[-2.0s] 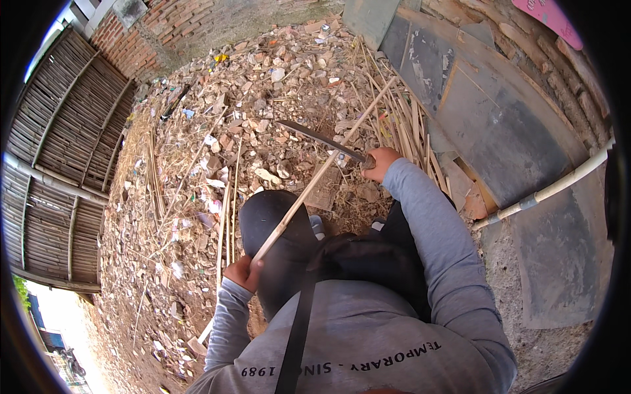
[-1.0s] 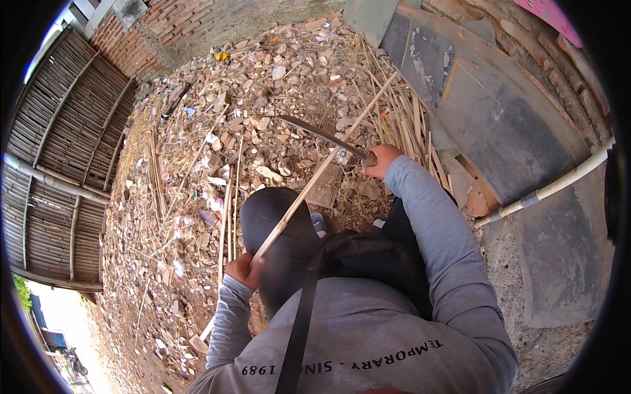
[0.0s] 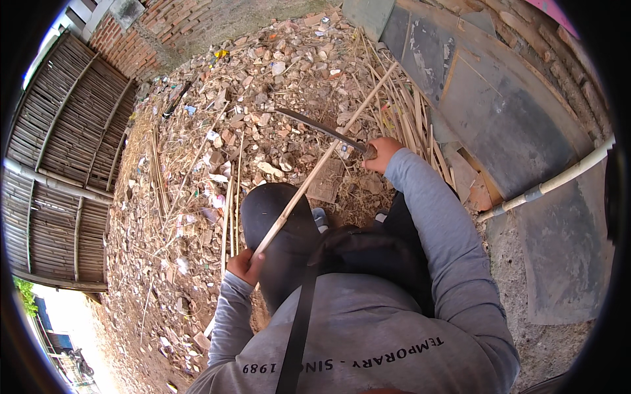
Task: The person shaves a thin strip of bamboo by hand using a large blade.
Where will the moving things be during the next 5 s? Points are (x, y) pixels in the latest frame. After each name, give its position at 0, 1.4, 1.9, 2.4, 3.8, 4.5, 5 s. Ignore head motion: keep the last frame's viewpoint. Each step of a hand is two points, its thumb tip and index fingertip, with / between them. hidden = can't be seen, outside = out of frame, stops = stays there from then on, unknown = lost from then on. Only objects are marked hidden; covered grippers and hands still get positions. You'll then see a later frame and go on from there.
dark-bladed machete: (326, 130) (319, 148) (324, 146) (326, 147) (335, 128) (339, 127) (334, 129)

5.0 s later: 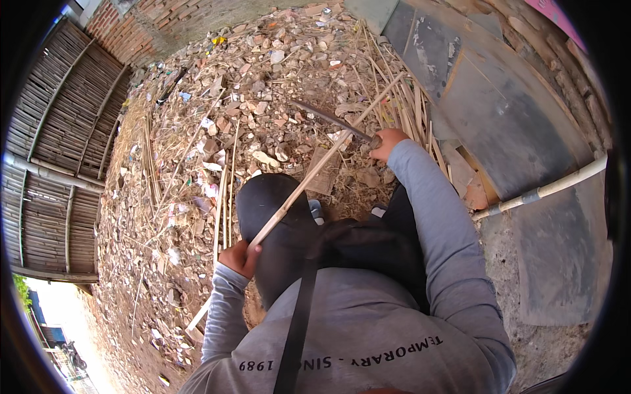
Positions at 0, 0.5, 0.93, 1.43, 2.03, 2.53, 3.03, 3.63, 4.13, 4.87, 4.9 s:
dark-bladed machete: (335, 120) (323, 132) (339, 118) (341, 113) (331, 118) stops

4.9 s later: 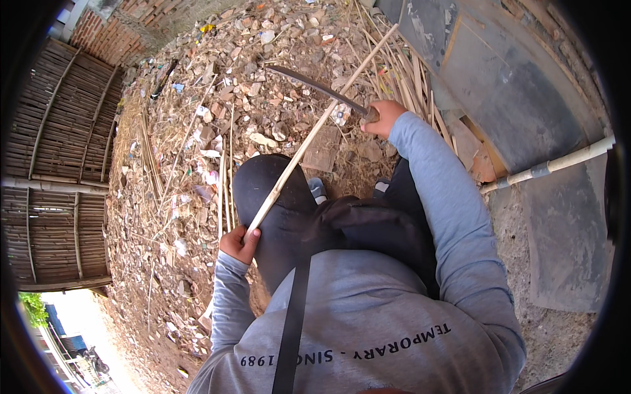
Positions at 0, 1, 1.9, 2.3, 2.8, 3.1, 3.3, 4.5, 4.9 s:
dark-bladed machete: (324, 90) (322, 87) (322, 104) (315, 110) (335, 90) (321, 110) (334, 92) (327, 96) (330, 88)
right hand: (364, 130)/(369, 117) (364, 130)/(368, 116) (376, 127)/(377, 115) (370, 128)/(372, 121) (374, 126)/(377, 117) (369, 136)/(373, 126) (373, 129)/(377, 121) stops

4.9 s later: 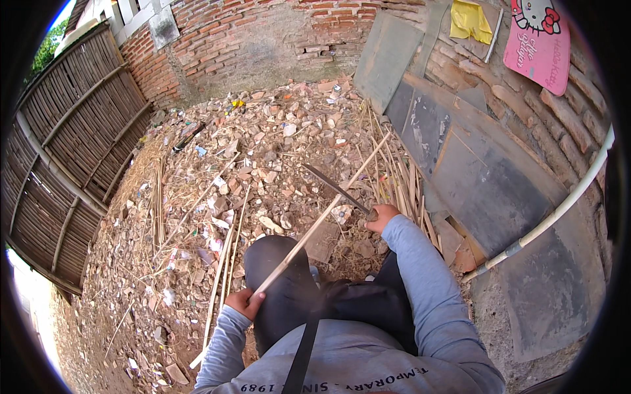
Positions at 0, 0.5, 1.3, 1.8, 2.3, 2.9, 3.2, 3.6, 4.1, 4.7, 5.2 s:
dark-bladed machete: (339, 190) (339, 190) (337, 190) (337, 189) (338, 188) (338, 189) (337, 189) (336, 188) (336, 188) (332, 191) (319, 207)

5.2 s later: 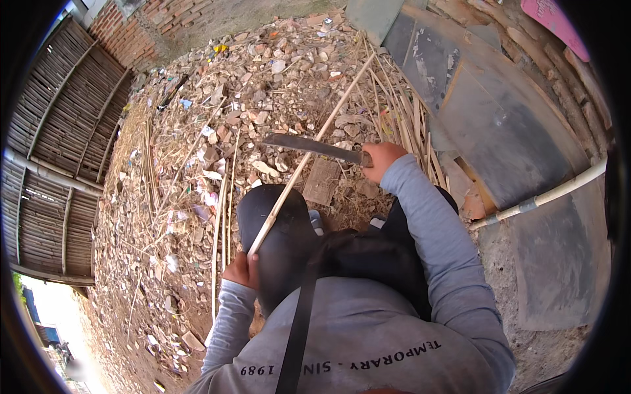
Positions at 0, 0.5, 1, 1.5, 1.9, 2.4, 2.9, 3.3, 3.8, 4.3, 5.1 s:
dark-bladed machete: (317, 147) (329, 137) (331, 137) (334, 136) (324, 153) (331, 142) stops

